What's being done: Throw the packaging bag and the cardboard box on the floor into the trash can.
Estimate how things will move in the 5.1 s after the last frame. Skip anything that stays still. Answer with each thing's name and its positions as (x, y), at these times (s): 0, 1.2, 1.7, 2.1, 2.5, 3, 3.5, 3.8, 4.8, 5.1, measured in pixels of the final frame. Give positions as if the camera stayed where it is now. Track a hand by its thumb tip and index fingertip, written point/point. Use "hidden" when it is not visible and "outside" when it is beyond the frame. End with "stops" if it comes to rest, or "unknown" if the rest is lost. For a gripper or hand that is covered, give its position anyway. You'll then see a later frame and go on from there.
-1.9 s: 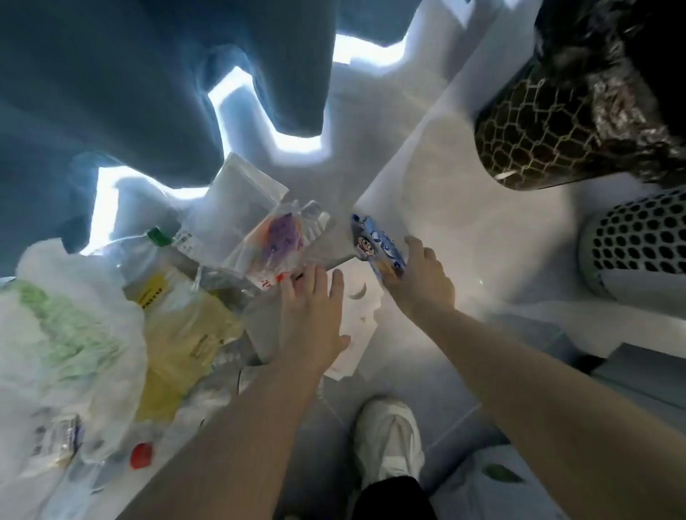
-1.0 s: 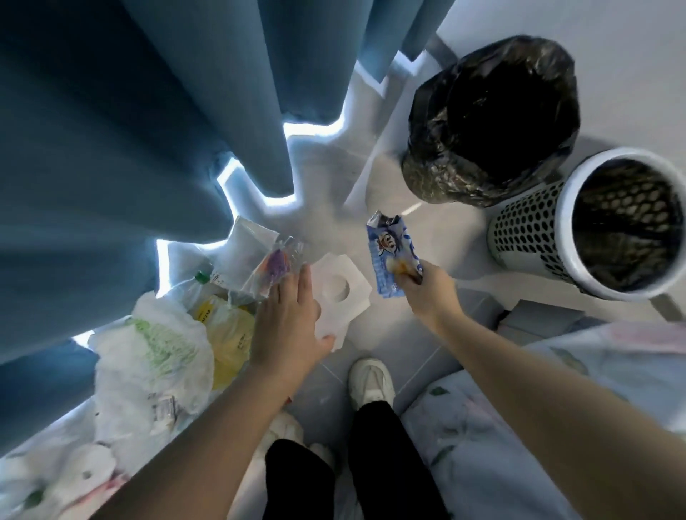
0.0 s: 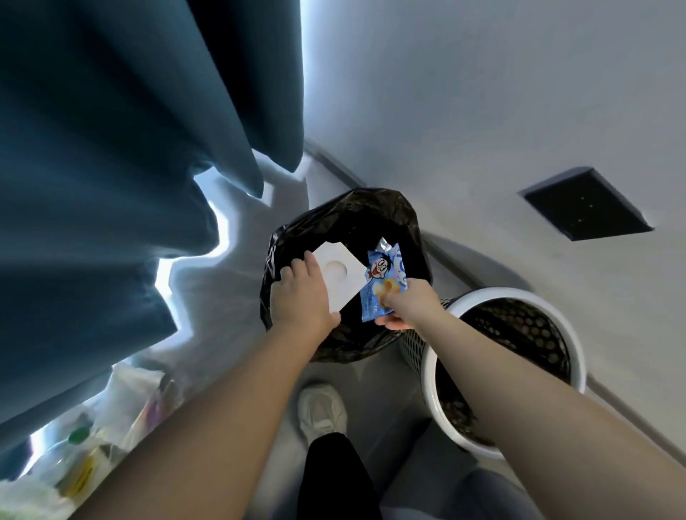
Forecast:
blue snack wrapper: (384, 281) (350, 291) stops
white cardboard insert with round holes: (334, 277) (310, 285) stops
flattened pink box: hidden (198, 450) (198, 450) (211, 426) (215, 430) (223, 419) (186, 436) (187, 411) (316, 293) (316, 293)
white cardboard insert with square recess: (231, 473) (231, 473) (231, 473) (231, 473) (239, 457) (262, 439) (250, 429) (281, 355) (352, 267) (352, 267)
left hand: (340, 309)/(305, 245) outside/(154, 502) (196, 491)/(177, 477) (212, 432)/(203, 441) (200, 433)/(200, 444) (219, 421)/(216, 427) (178, 441)/(175, 433) (180, 417)/(159, 451) (291, 361)/(268, 304) (220, 461)/(188, 407)
right hand: (383, 298)/(387, 294) (233, 497)/(221, 449) (251, 472)/(216, 454) (262, 447)/(243, 445) (256, 437)/(256, 434) (283, 428)/(269, 422) (269, 451)/(260, 424) (281, 404)/(299, 372) (337, 327)/(358, 276) (261, 410)/(261, 350)

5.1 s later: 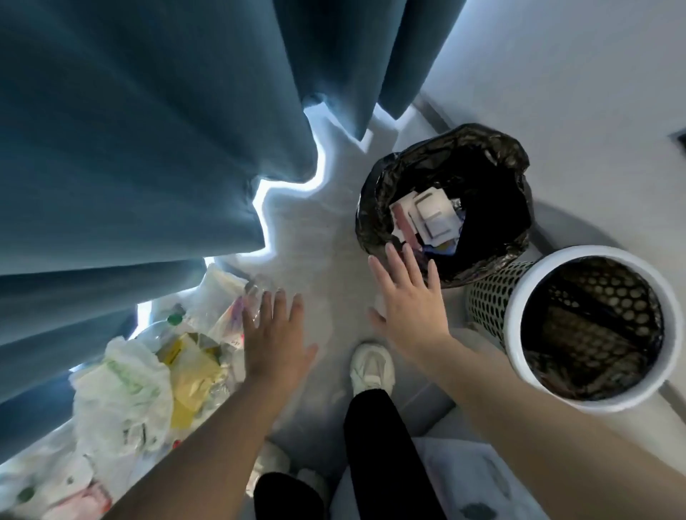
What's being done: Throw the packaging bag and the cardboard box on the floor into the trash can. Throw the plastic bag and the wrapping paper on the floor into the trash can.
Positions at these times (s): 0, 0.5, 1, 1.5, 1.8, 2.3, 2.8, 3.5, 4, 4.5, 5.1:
clear wrapper with orange and purple print: (233, 318) (233, 318) (233, 318) (207, 344) (208, 350) (215, 344) (314, 268) (436, 223) (429, 195) hidden hidden
flat frosted plastic bag: hidden (275, 350) (275, 350) (275, 350) (275, 350) (285, 347) (393, 277) (503, 245) (448, 217) (423, 211) (383, 257)
left hand: (320, 340)/(297, 291) (257, 373)/(228, 340) (243, 321)/(235, 299) (203, 352)/(203, 344) (202, 359)/(202, 353) (203, 353)/(205, 349) (302, 276)/(299, 282) (423, 197)/(423, 185) (375, 248)/(375, 205) (321, 283)/(308, 235) (218, 408)/(193, 374)
right hand: (365, 302)/(373, 250) (283, 351)/(277, 312) (285, 354)/(280, 322) (283, 362)/(282, 331) (283, 346)/(278, 322) (296, 348)/(302, 350) (416, 281)/(438, 289) (523, 240)/(530, 248) (469, 212)/(474, 221) (424, 239)/(447, 196) (267, 361)/(256, 316)

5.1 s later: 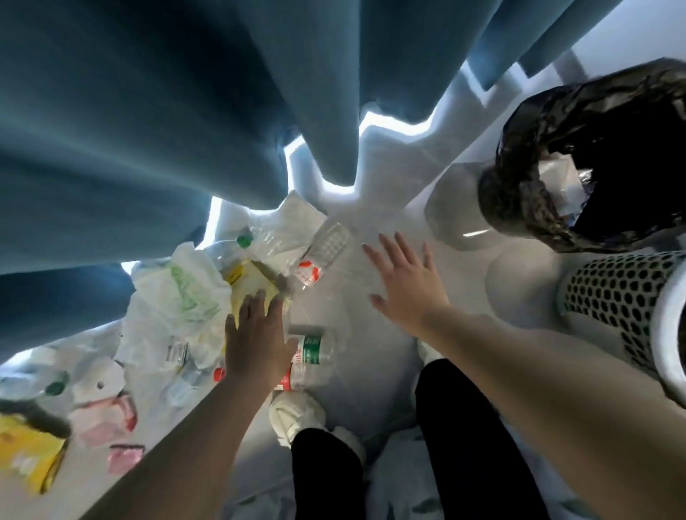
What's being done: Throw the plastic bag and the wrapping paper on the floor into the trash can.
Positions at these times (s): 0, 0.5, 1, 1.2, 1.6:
small clear plastic bag: hidden hidden (278, 233) (271, 229) (316, 219)
left hand: (300, 331)/(278, 289) (274, 311)/(259, 285) (259, 295)/(251, 272) (248, 291)/(243, 273) (295, 265)/(275, 239)
right hand: (368, 290)/(366, 237) (319, 285)/(315, 248) (290, 246)/(274, 224) (288, 227)/(278, 219) (339, 218)/(324, 207)

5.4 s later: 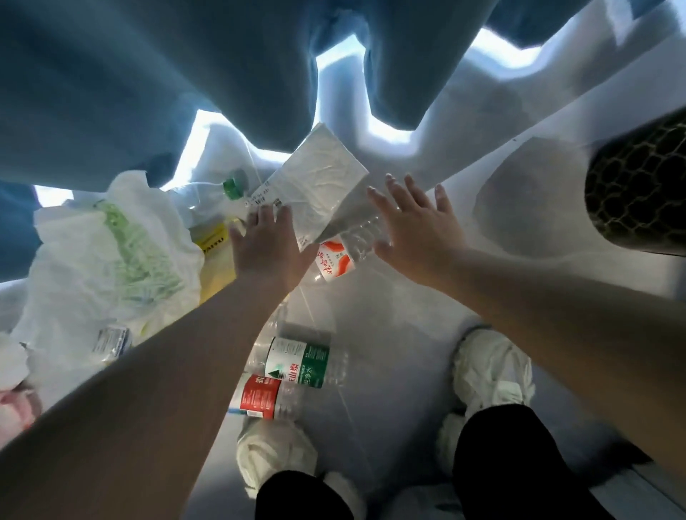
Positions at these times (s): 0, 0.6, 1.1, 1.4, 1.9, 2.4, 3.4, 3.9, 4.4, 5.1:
white plastic pouch: (311, 182) (314, 173) (220, 199) (79, 256) (27, 292) (139, 243) outside outside outside outside
yellow WAITU pouch: (218, 255) (218, 255) (218, 255) (218, 255) (235, 258) (341, 172) outside outside outside outside
left hand: (318, 241)/(282, 205) (313, 218)/(280, 178) (226, 279)/(169, 215) (115, 319)/(32, 278) (60, 367)/outside (166, 429)/outside outside outside outside outside
right hand: (368, 236)/(369, 182) (375, 218)/(381, 171) (320, 271)/(316, 211) (256, 325)/(212, 260) (275, 274)/(246, 259) (487, 224)/(393, 171) outside outside outside outside

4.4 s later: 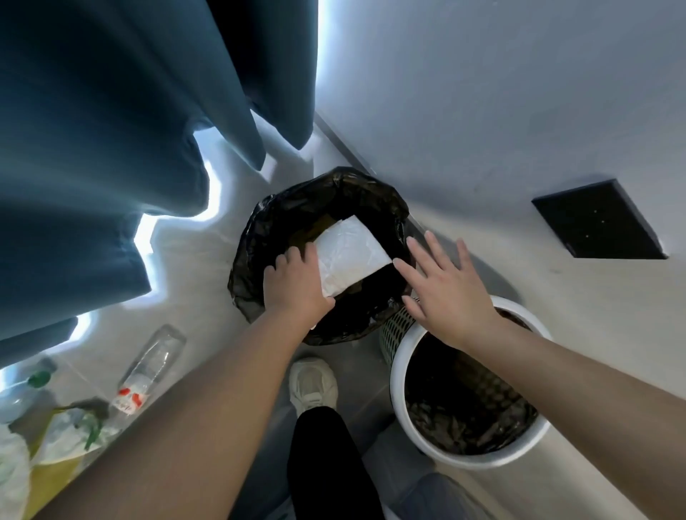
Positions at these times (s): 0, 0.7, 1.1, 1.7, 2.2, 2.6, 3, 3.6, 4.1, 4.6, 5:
white plastic pouch: (346, 255) (320, 251) (320, 251) (320, 251) (320, 251) (320, 251) (320, 251) (320, 251) (320, 251) hidden hidden
yellow WAITU pouch: (328, 276) (327, 294) (327, 294) (327, 294) (327, 294) (327, 294) (327, 294) (327, 294) hidden hidden hidden
white plastic bag with green print: (11, 472) (11, 472) (11, 472) (11, 472) (11, 472) outside outside outside (127, 334) (317, 250) (316, 270)
small white wrapper: (68, 434) (68, 434) (68, 434) (68, 434) (68, 434) (59, 444) (25, 470) (15, 482) (295, 335) (446, 281) (365, 260)
left hand: (334, 295)/(309, 241) (277, 362)/(238, 290) (147, 453)/(89, 398) outside (40, 495)/outside (7, 486)/outside outside outside (103, 452)/(108, 429) (330, 310)/(339, 302) (311, 312)/(301, 270)
right hand: (402, 296)/(398, 260) (342, 327)/(338, 281) (198, 402)/(175, 355) (56, 505)/(36, 462) (86, 465)/(62, 429) (86, 439)/(71, 425) (58, 472)/(44, 448) (55, 504)/(52, 453) (320, 374)/(327, 318) (449, 314)/(459, 279) (382, 299)/(385, 259)

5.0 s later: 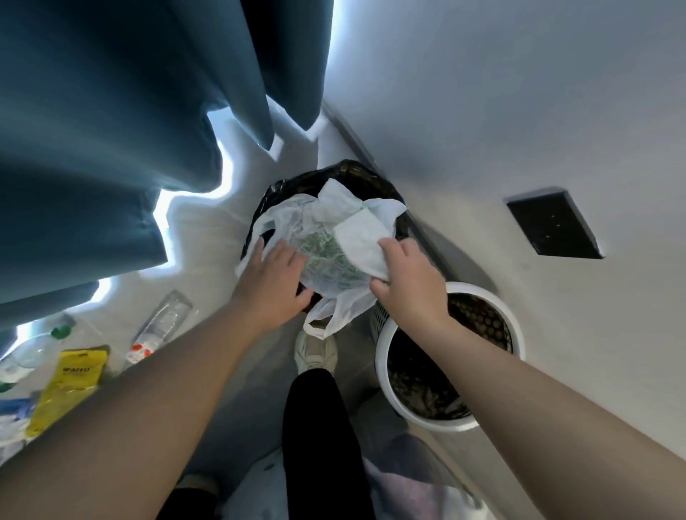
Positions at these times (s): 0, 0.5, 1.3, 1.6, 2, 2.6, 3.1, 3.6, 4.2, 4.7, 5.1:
white plastic bag with green print: (319, 249) (328, 233) (327, 236) (327, 237) (320, 245) (320, 245) hidden hidden hidden hidden hidden
small white wrapper: (363, 242) (313, 239) hidden hidden hidden hidden hidden hidden hidden hidden hidden
crumpled white paper: hidden hidden hidden hidden hidden hidden outside outside outside outside (16, 457)
left hand: (314, 284)/(307, 247) (280, 274)/(285, 229) (273, 282)/(271, 219) (272, 285)/(271, 221) (244, 317)/(229, 256) (65, 472)/(40, 432) (37, 496)/(12, 474) (43, 459)/(18, 450) (62, 424)/(50, 413) (46, 429)/(9, 427) (84, 428)/(53, 421)
right hand: (375, 277)/(381, 244) (316, 267)/(316, 229) (300, 264)/(303, 220) (301, 270)/(306, 224) (294, 297)/(300, 238) (98, 418)/(76, 372) (60, 446)/(61, 405) (73, 391)/(113, 381) (75, 388)/(93, 374) (90, 383)/(99, 375) (85, 384)/(91, 375)

